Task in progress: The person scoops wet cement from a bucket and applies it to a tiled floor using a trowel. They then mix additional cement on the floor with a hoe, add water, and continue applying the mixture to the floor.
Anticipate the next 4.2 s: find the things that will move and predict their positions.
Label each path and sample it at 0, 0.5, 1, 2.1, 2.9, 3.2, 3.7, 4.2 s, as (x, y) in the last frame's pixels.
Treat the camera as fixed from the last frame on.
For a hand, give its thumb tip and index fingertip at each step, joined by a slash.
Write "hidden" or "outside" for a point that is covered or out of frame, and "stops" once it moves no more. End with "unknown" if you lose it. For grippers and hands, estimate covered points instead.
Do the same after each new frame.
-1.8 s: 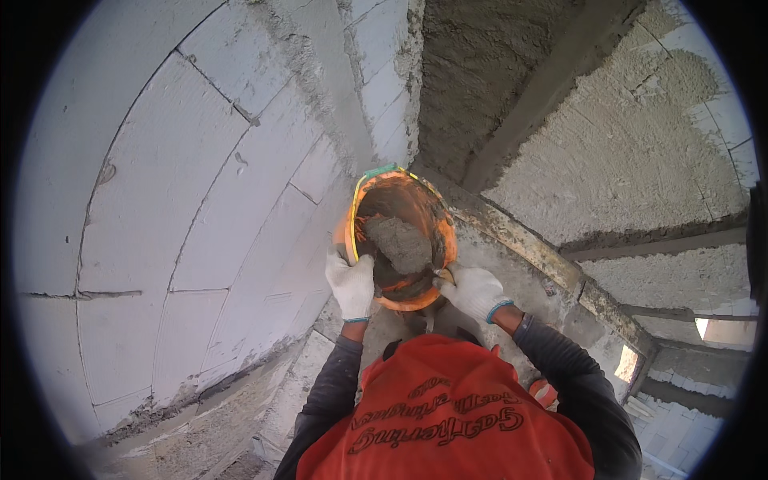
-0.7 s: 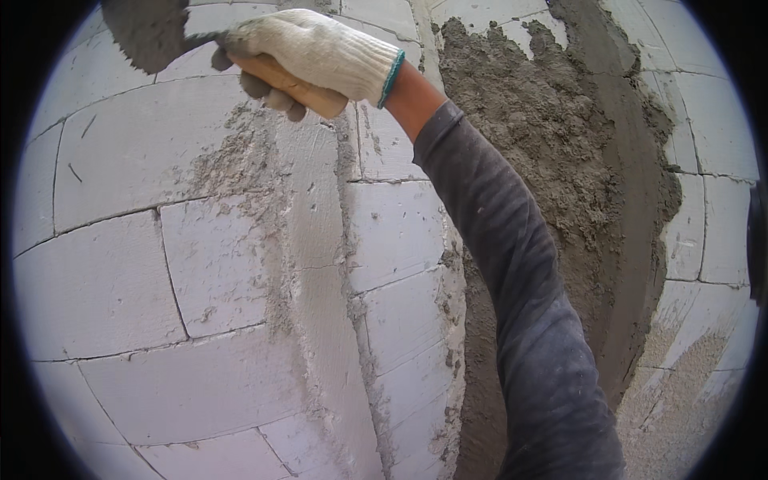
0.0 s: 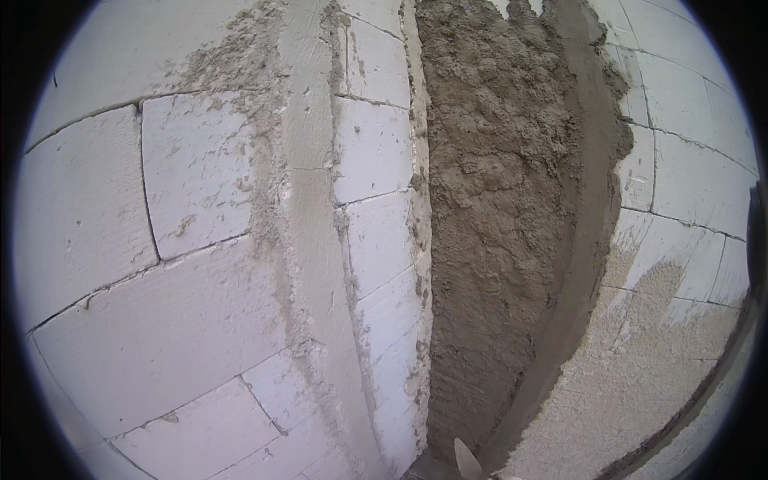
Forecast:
trowel with wooden handle: (468, 461) outside outside outside outside outside outside (321, 473)
right hand: outside outside outside outside outside outside outside outside/(391, 461)

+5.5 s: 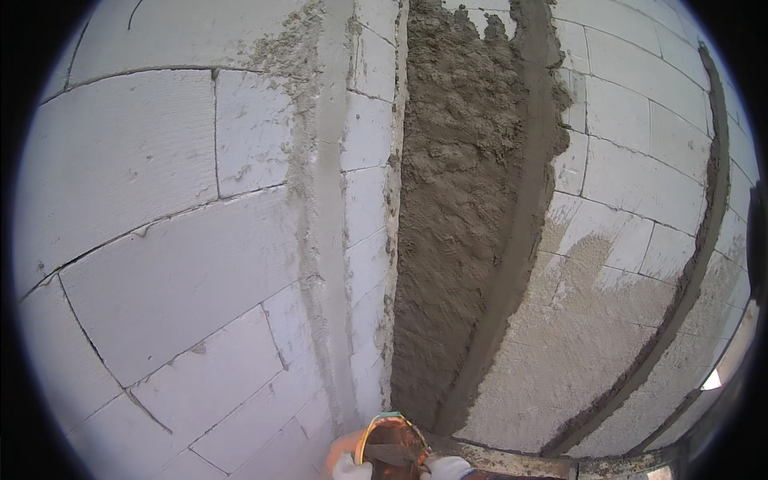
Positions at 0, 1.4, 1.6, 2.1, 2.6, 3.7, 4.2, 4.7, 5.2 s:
orange bucket with yellow handle: (384, 449) (427, 460) (421, 458) (402, 447) hidden outside outside (490, 462) outside
trowel with wooden handle: (396, 456) (395, 475) (376, 473) (408, 457) (310, 329) hidden hidden outside outside
left hand: (364, 458)/(361, 451) (358, 472)/(349, 456) (353, 479)/(339, 462) (368, 463)/(359, 456) outside outside outside (457, 453)/(454, 455) (493, 479)/(488, 479)
right hand: (422, 468)/(423, 468) outside outside (431, 476)/(438, 471) (400, 324)/(389, 306) unknown

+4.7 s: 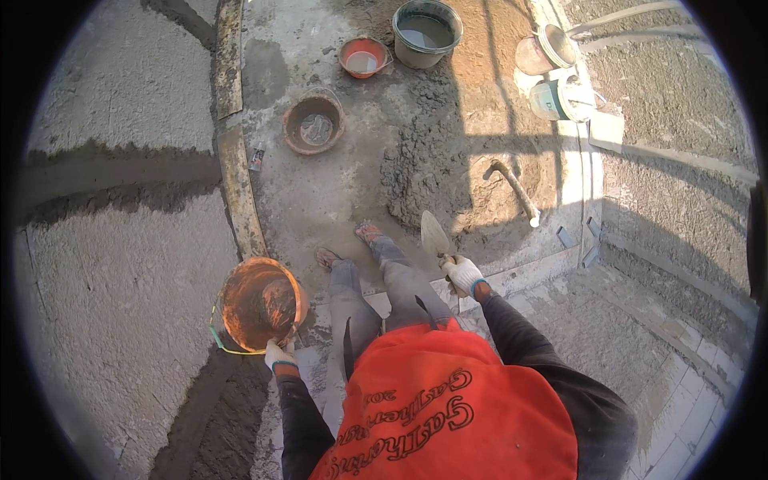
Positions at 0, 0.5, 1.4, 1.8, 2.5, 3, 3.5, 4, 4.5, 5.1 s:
orange bucket with yellow handle: (262, 305) (273, 205) (291, 176) stops
trowel with wooden handle: (437, 241) (451, 303) (437, 305) hidden hidden hidden hidden hidden hidden hidden
clear cut plastic bottle cup: (256, 160) (256, 160) (256, 160) (256, 160) (256, 160) (256, 160) (256, 160) (256, 160) (253, 159) (261, 124)
left hand: (274, 337)/(276, 333) (271, 236)/(272, 236) (282, 247)/(266, 246) (331, 260)/(316, 249) (370, 113)/(365, 110) (383, 79)/(381, 75) (290, 182)/(283, 188) (246, 216)/(246, 218) (244, 173)/(245, 176) (242, 139)/(241, 140)
right hand: (443, 262)/(445, 265) (445, 320)/(448, 326) (433, 312)/(429, 320) (418, 327)/(424, 333) (437, 245)/(447, 249) (394, 250)/(406, 252) (438, 260)/(451, 257) (422, 281)/(435, 273) (402, 282)/(416, 272) (399, 281)/(416, 274)

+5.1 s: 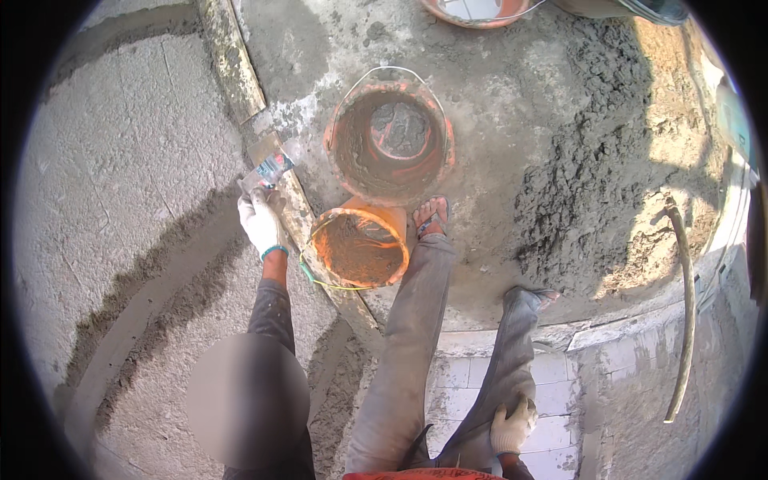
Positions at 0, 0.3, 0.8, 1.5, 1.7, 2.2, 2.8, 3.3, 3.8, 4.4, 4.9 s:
clear cut plastic bottle cup: (271, 169) (323, 144) outside outside hidden outside outside (682, 35) (634, 235) hidden outside
left hand: (253, 193)/(256, 190) (288, 159)/(283, 145) outside outside unknown
right hand: (503, 410)/(526, 396) (525, 411)/(545, 397) (486, 396)/(503, 387) (480, 389)/(496, 381) (479, 389)/(494, 382) (471, 382)/(486, 376) (471, 379)/(484, 375) (488, 390)/(500, 383) (497, 401)/(508, 395) (515, 387)/(529, 376) (504, 357)/(521, 348)

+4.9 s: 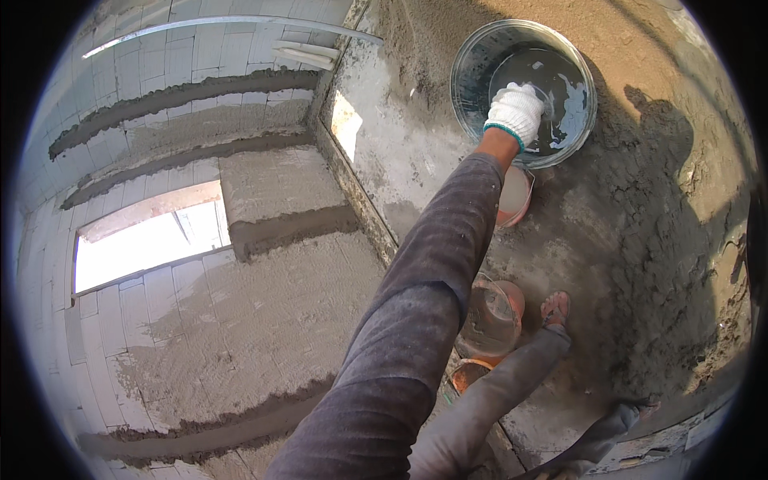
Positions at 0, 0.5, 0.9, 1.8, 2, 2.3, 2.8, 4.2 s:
clear cut plastic bottle cup: (536, 101) (546, 92) (525, 111) (654, 306) (550, 135) (503, 76) hidden (517, 78)
hoe with long wooden handle: hidden hidden hidden hidden hidden hidden (686, 371) (660, 385)
left hand: (525, 110)/(528, 102) (541, 104)/(545, 99) (513, 142)/(513, 128) (707, 287)/(688, 273) (563, 106)/(541, 115) (546, 130)/(509, 89) (711, 369)/(700, 368) (669, 424)/(662, 412)
right hand: (558, 460)/(578, 454) (549, 466)/(567, 463) (547, 470)/(565, 468) outside outside unknown

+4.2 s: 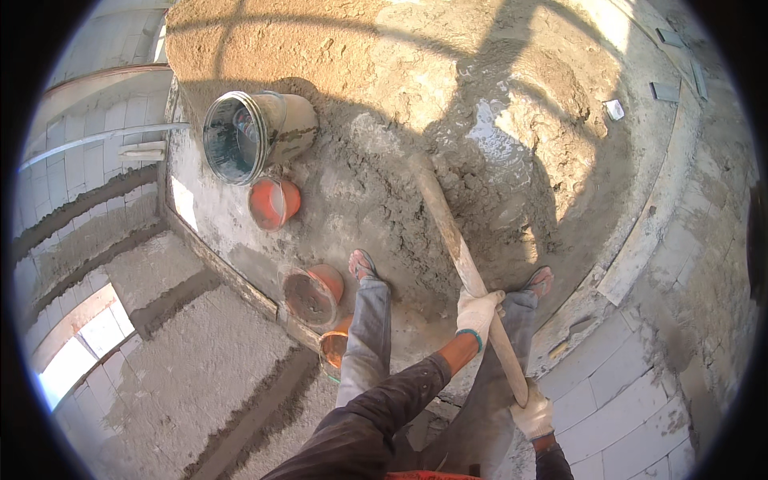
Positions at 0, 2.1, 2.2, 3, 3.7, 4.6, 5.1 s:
hoe with long wooden handle: (466, 266) (349, 283) (358, 286) (471, 266) (449, 208) (362, 256) (412, 228)
small red bucket: (274, 202) (274, 202) (274, 202) (274, 202) (272, 203) (218, 292) (228, 298)
left hand: (498, 289)/(482, 284) (348, 256)/(348, 261) (359, 259)/(359, 263) (452, 295)/(466, 294) (292, 210)/(304, 209) (238, 316)/(240, 314) (248, 323)/(251, 319)
right hand: (515, 401)/(525, 376) (378, 374)/(394, 357) (388, 378)/(405, 360) (578, 391)/(590, 372) (381, 297)/(390, 257) (327, 277)/(325, 258) (388, 235)/(387, 225)

